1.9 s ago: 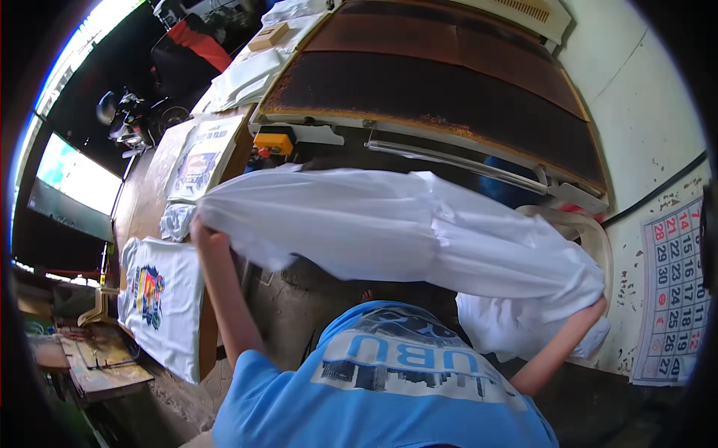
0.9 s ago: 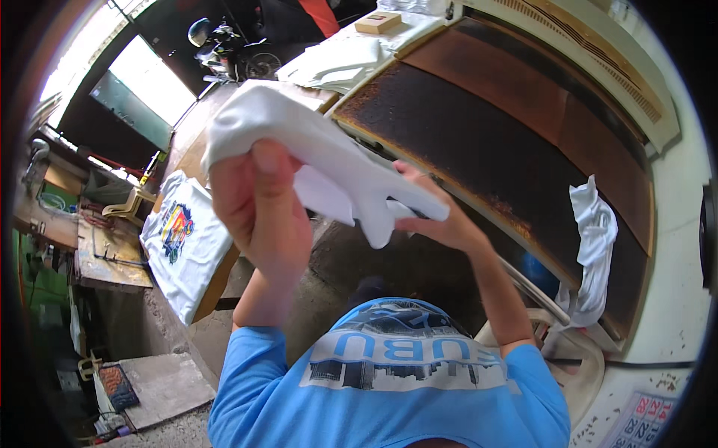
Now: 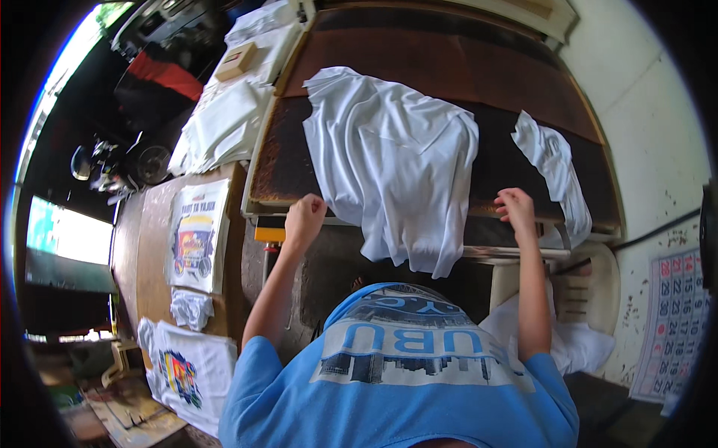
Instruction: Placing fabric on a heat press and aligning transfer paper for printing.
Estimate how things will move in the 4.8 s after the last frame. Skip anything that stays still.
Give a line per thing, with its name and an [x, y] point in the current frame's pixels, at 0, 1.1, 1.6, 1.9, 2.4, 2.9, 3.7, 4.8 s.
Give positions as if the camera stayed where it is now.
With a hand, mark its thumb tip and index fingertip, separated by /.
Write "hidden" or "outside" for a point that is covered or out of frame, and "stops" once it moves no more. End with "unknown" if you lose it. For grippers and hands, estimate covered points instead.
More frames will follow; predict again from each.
white fabric shirt panel: [393, 162] [344, 80] [369, 46] outside [383, 75] [377, 80] [379, 92] [379, 92]
white fabric shirt panel: [555, 174] [555, 174] [555, 174] [555, 174] [555, 174] [555, 174] [555, 174] [574, 176]
left hand: [323, 204]/[320, 204] [139, 53]/[145, 38] outside outside [297, 92]/[294, 81] [283, 125]/[285, 118] [272, 146]/[273, 140] [549, 206]/[542, 200]
right hand: [503, 192]/[500, 194] [624, 57]/[607, 46] outside outside [478, 88]/[479, 94] [488, 126]/[495, 138] [501, 158]/[506, 162] [575, 230]/[576, 230]

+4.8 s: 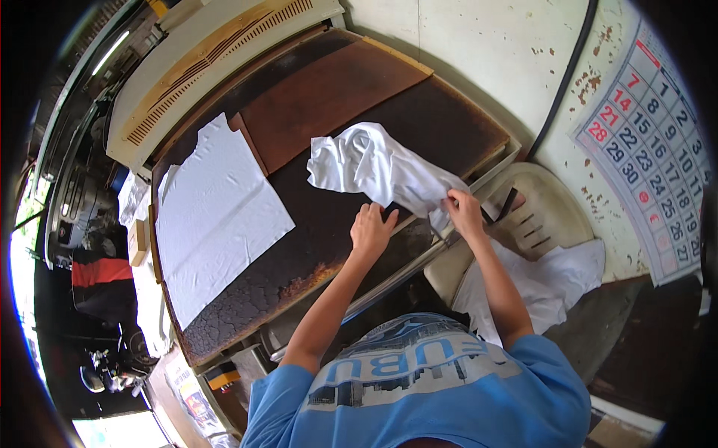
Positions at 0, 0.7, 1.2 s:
white fabric shirt panel: [381, 168] [487, 138] [421, 98]
left hand: [390, 213]/[381, 212] [371, 117]/[393, 120] [426, 199]/[420, 192]
right hand: [450, 199]/[453, 196] [544, 36]/[527, 31] unknown

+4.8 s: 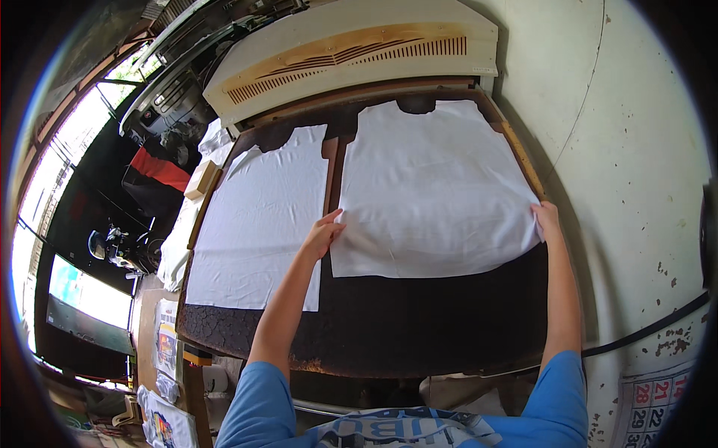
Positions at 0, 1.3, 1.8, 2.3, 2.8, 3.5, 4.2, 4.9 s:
white fabric shirt panel: [432, 190] [420, 206] stops
printed transfer paper sheet: [167, 342] [167, 342] [167, 342] [167, 342] [169, 337] [142, 322] [145, 250] [256, 210]
left hand: [342, 226]/[342, 212] [274, 346]/[273, 339] [199, 415]/[198, 412] [173, 380]/[172, 377] [190, 372]/[185, 369] [144, 342]/[145, 342] [117, 273]/[118, 273] [224, 241]/[224, 241]
right hand: [534, 202]/[533, 204] [520, 273]/[524, 273] [294, 330]/[301, 331] [231, 293]/[237, 291] [193, 287]/[196, 285] [171, 330]/[174, 331] [164, 237]/[169, 227] [297, 212]/[317, 203]

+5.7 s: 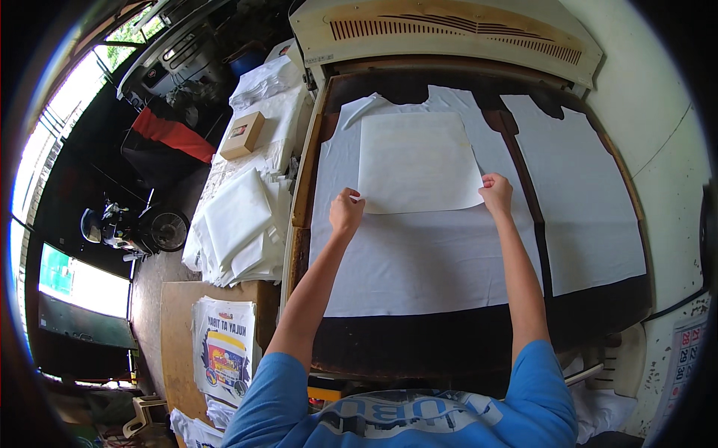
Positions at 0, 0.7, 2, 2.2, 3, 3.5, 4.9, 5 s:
printed transfer paper sheet: [224, 349] [224, 349] [221, 356] [221, 356] [171, 436] outside [604, 251] [613, 230]
left hand: [361, 202]/[357, 197] [359, 208]/[354, 206] [253, 375]/[249, 373] [250, 376]/[247, 373] [143, 438]/[143, 431] [180, 406]/[180, 401] [547, 261]/[550, 245] [563, 239]/[565, 221]
right hand: [484, 189]/[484, 179] [486, 195]/[489, 194] [419, 348]/[423, 345] [433, 363]/[436, 359] [304, 386]/[314, 364] [389, 426]/[402, 399] [619, 256]/[622, 246] [628, 233]/[629, 222]

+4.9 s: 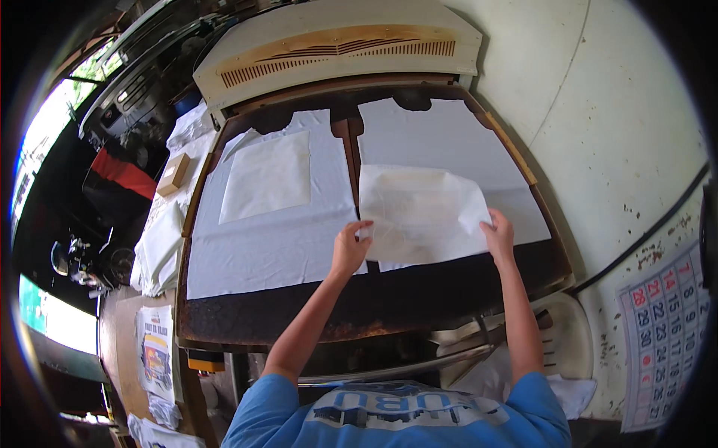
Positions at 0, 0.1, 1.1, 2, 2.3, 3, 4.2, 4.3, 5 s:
printed transfer paper sheet: [424, 215] [430, 191] [440, 153] [443, 152] [443, 151] [427, 145] stops
heat press sliding tray with handle: [359, 213] [359, 213] [359, 213] [359, 213] [359, 213] [359, 213] [356, 192] [355, 190] [353, 155]
left hand: [368, 240]/[369, 224] [376, 215]/[375, 197] [403, 188]/[399, 178] [409, 196]/[402, 188] [410, 196]/[402, 186] [361, 335]/[362, 328] [325, 326]/[325, 324] [324, 322]/[324, 320] [293, 251]/[287, 239]
right hand: [483, 223]/[486, 211] [490, 195]/[491, 184] [489, 174]/[489, 168] [498, 184]/[495, 179] [498, 185]/[495, 179] [451, 306]/[446, 303] [422, 301]/[419, 298] [420, 296]/[418, 294] [398, 211]/[396, 210]

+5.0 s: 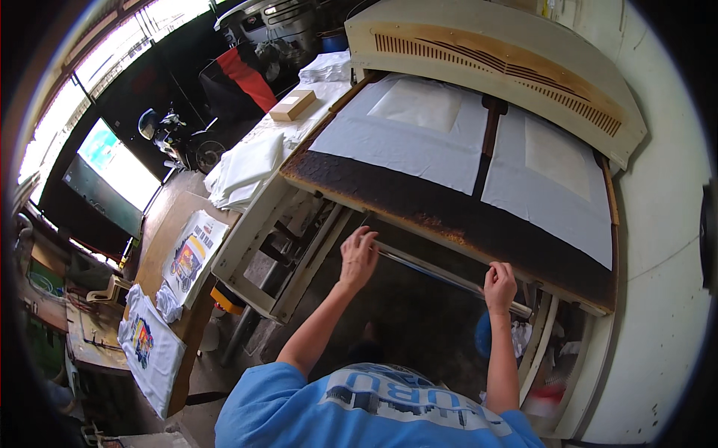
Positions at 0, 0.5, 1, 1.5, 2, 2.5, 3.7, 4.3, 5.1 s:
heat press sliding tray with handle: [479, 179] [489, 148] [486, 141] [478, 126] [469, 111] [452, 104] [441, 105] [468, 99] [468, 99]
left hand: [373, 248]/[373, 234] [318, 233]/[318, 240] [318, 236]/[321, 245] [315, 240]/[317, 252] [311, 242]/[312, 254] [310, 247]/[312, 260] [322, 240]/[311, 249] [285, 217]/[275, 220] [348, 180]/[338, 184]
right hand: [494, 269]/[493, 267] [479, 209]/[480, 212] [492, 170]/[493, 174] [494, 140]/[498, 148] [489, 124]/[494, 134] [488, 116]/[495, 122] [487, 118]/[498, 119] [436, 109]/[445, 100] [358, 171]/[344, 175]

